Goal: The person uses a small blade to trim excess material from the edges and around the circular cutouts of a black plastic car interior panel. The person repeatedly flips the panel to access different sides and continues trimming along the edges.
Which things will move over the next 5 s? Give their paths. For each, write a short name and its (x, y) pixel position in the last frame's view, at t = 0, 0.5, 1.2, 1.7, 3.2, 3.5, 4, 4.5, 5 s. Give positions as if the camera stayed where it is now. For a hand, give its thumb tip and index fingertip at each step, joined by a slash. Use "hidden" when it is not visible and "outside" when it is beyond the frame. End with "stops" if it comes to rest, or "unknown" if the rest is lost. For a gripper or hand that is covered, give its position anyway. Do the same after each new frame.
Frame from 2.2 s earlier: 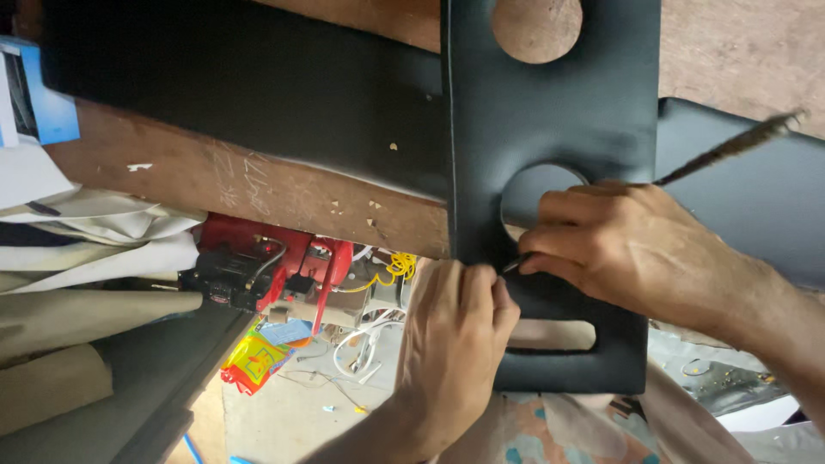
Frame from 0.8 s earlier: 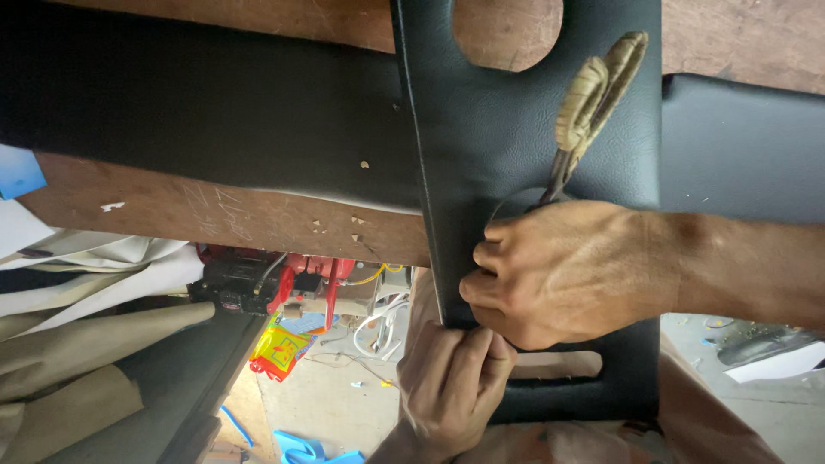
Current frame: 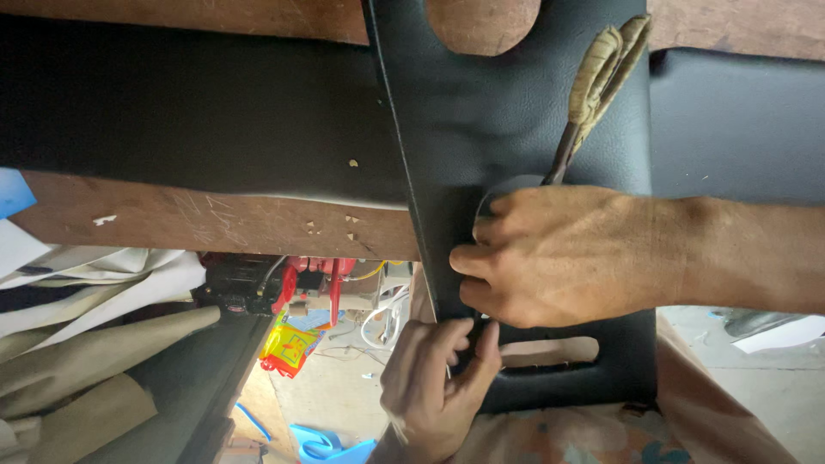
black upholstered panel with cutouts: (516, 113) (509, 122) (520, 132) (523, 124) (510, 128) (498, 130) (486, 117) (498, 104) (674, 91)
scissors with wrapped handles: (562, 161) (556, 167) (603, 194) (737, 315) (674, 270) (668, 282) (652, 300) (609, 280) (637, 288)
left hand: (489, 327)/(466, 320) (488, 321)/(465, 317) (484, 327)/(477, 309) (482, 334)/(476, 320) (355, 273)/(316, 255) (436, 217)/(445, 193) (429, 126)/(423, 121) (468, 98)/(447, 74) (525, 222)/(557, 185)
right hand: (508, 306)/(516, 274) (514, 304)/(518, 283) (540, 317)/(524, 290) (547, 343)/(565, 311) (619, 245)/(649, 226) (596, 232)/(594, 247) (584, 224)/(584, 223) (592, 212)/(575, 221) (625, 233)/(611, 232)

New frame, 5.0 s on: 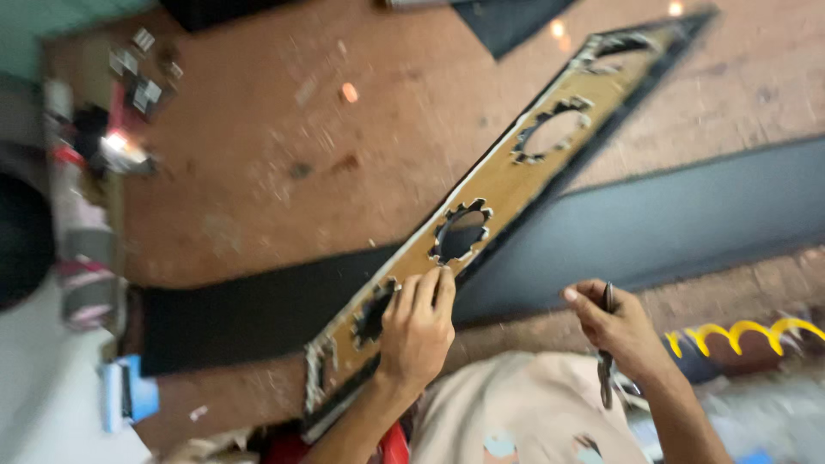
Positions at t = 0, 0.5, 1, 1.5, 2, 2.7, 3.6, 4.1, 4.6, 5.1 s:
black upholstered panel with cutouts: (496, 200) (522, 236) (538, 235) (537, 229) stops
scissors with wrapped handles: (606, 345) (651, 346) (639, 332) (664, 322) (562, 288) (617, 227) (650, 290) (641, 294) (635, 315) (634, 317)
left hand: (440, 298)/(446, 269) (480, 313)/(493, 288) (486, 313)/(519, 285) (518, 301)/(516, 286) (523, 294)/(519, 289) (522, 294)/(519, 287) (519, 280)/(523, 274) (520, 286)/(523, 279) (522, 286)/(523, 279) (515, 287)/(521, 279)
right hand: (572, 298)/(568, 300) (634, 295)/(626, 295) (660, 275)/(630, 279) (564, 292)/(572, 283) (548, 297)/(559, 286) (535, 289)/(553, 275) (546, 297)/(550, 288) (542, 298)/(553, 292) (537, 294)/(551, 290) (533, 299)/(552, 293)

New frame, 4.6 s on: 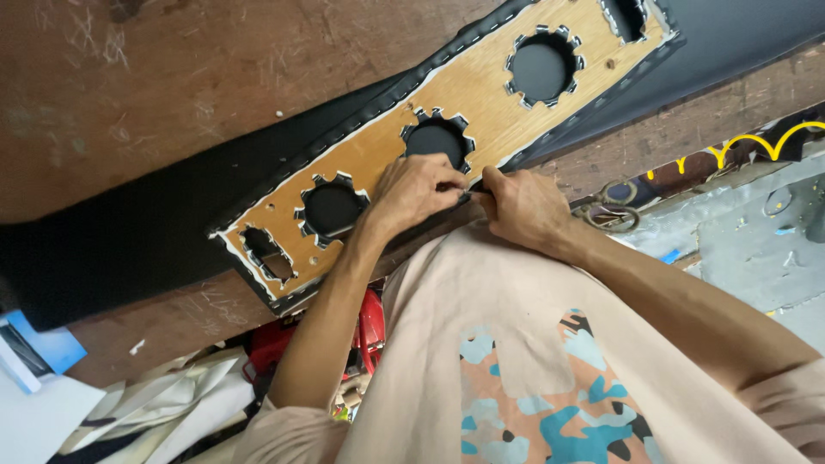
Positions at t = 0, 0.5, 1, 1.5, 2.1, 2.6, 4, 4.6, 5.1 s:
black upholstered panel with cutouts: (474, 116) (473, 116) (472, 115) (472, 116) (475, 110) (457, 109) (463, 112) (433, 118) (489, 73)
scissors with wrapped handles: (580, 206) (579, 209) (571, 218) (565, 223) (561, 217) (510, 179) (529, 179) (551, 191) (524, 203)
left hand: (460, 192)/(461, 184) (453, 194)/(458, 184) (454, 194)/(457, 184) (451, 190)/(455, 180) (453, 191)/(457, 185) (413, 231)/(410, 229) (455, 190)/(458, 173) (434, 29)/(417, 32) (325, 118)/(322, 128)
right hand: (478, 199)/(493, 192) (474, 205)/(493, 195) (468, 201)/(486, 191) (467, 208)/(492, 202) (464, 207)/(483, 199) (493, 176)/(503, 181) (523, 177)/(518, 184) (543, 188)/(535, 192) (495, 203)/(502, 203)

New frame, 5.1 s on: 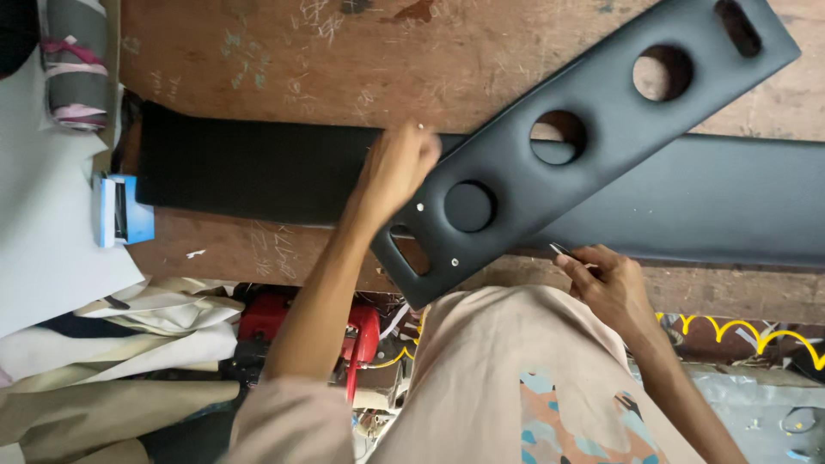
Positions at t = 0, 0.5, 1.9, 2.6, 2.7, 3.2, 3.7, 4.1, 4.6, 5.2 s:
black upholstered panel with cutouts: (586, 144) (583, 157) (588, 148) (530, 136) (527, 125) (491, 84) (506, 94) (501, 73) (499, 64) (520, 60)
scissors with wrapped handles: (586, 267) (560, 242) (558, 250) (526, 210) (527, 209) (560, 220) (530, 163) (514, 137) (492, 107) (554, 158)
left hand: (431, 142)/(424, 149) (418, 217)/(418, 215) (401, 173)/(396, 161) (472, 118)/(462, 115) (475, 109)/(472, 116) (479, 133)/(485, 123) (469, 90)/(469, 73) (460, 82)/(462, 69) (465, 80)/(475, 46) (463, 88)/(480, 50)
right hand: (559, 259)/(564, 261) (505, 215)/(512, 210) (509, 213)/(514, 213) (504, 196)/(501, 202) (507, 196)/(503, 204) (542, 201)/(534, 205) (511, 152)/(509, 162) (474, 83)/(474, 90) (479, 93)/(479, 108) (482, 103)/(492, 102)

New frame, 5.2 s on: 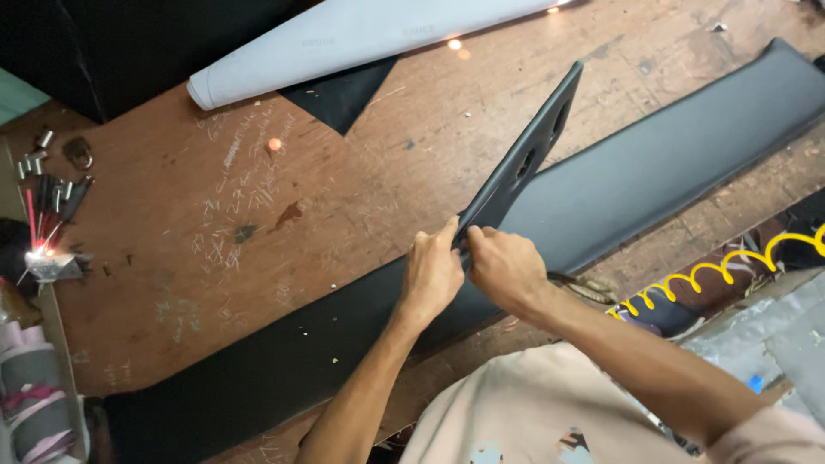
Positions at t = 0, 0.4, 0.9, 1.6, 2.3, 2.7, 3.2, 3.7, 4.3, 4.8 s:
black upholstered panel with cutouts: (487, 209) (479, 218) (481, 220) (478, 224) (488, 218) (489, 231) (484, 238) (495, 252) (468, 341) (415, 332)
scissors with wrapped handles: (557, 277) (513, 296) (532, 290) (511, 293) (472, 250) (468, 257) (467, 263) (520, 300) (574, 286) (550, 274)
left hand: (451, 251)/(450, 215) (449, 258)/(450, 221) (448, 261)/(452, 223) (448, 251)/(450, 219) (454, 252)/(457, 218) (450, 266)/(464, 231) (446, 274)/(460, 243) (448, 289)/(469, 264) (438, 305)/(464, 286) (436, 303)/(465, 290)
right hand: (470, 253)/(477, 247) (460, 243)/(464, 258) (459, 252)/(468, 260) (475, 261)/(475, 273) (463, 249)/(463, 249) (464, 259)/(464, 257) (459, 263)/(463, 266) (468, 274)/(474, 273) (484, 296)/(483, 285) (478, 296)/(482, 286)

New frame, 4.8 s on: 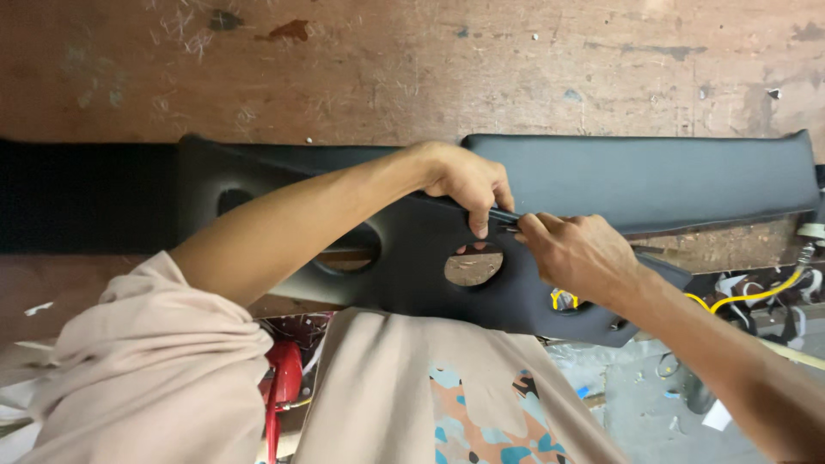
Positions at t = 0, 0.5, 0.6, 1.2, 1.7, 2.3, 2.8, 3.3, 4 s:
black upholstered panel with cutouts: (438, 258) (439, 233) (439, 229) (437, 240) (429, 241) (483, 248) (473, 241) (480, 243) (493, 237)
scissors with wrapped handles: (619, 246) (653, 211) (651, 191) (627, 155) (585, 176) (585, 242) (578, 238) (592, 203) (580, 135)
left hand: (476, 236)/(505, 234) (488, 223)/(519, 222) (492, 222)/(521, 224) (484, 224)/(515, 225) (461, 210)/(486, 204) (463, 204)/(480, 191) (456, 184)/(461, 181) (468, 197)/(465, 191) (472, 196)/(471, 188)
right hand: (524, 244)/(535, 234) (550, 228)/(540, 213) (560, 223)/(537, 204) (552, 208)/(528, 196) (515, 207)/(499, 196) (506, 205)/(512, 204) (507, 197)/(512, 200) (496, 203)/(511, 195) (491, 192)/(507, 181)

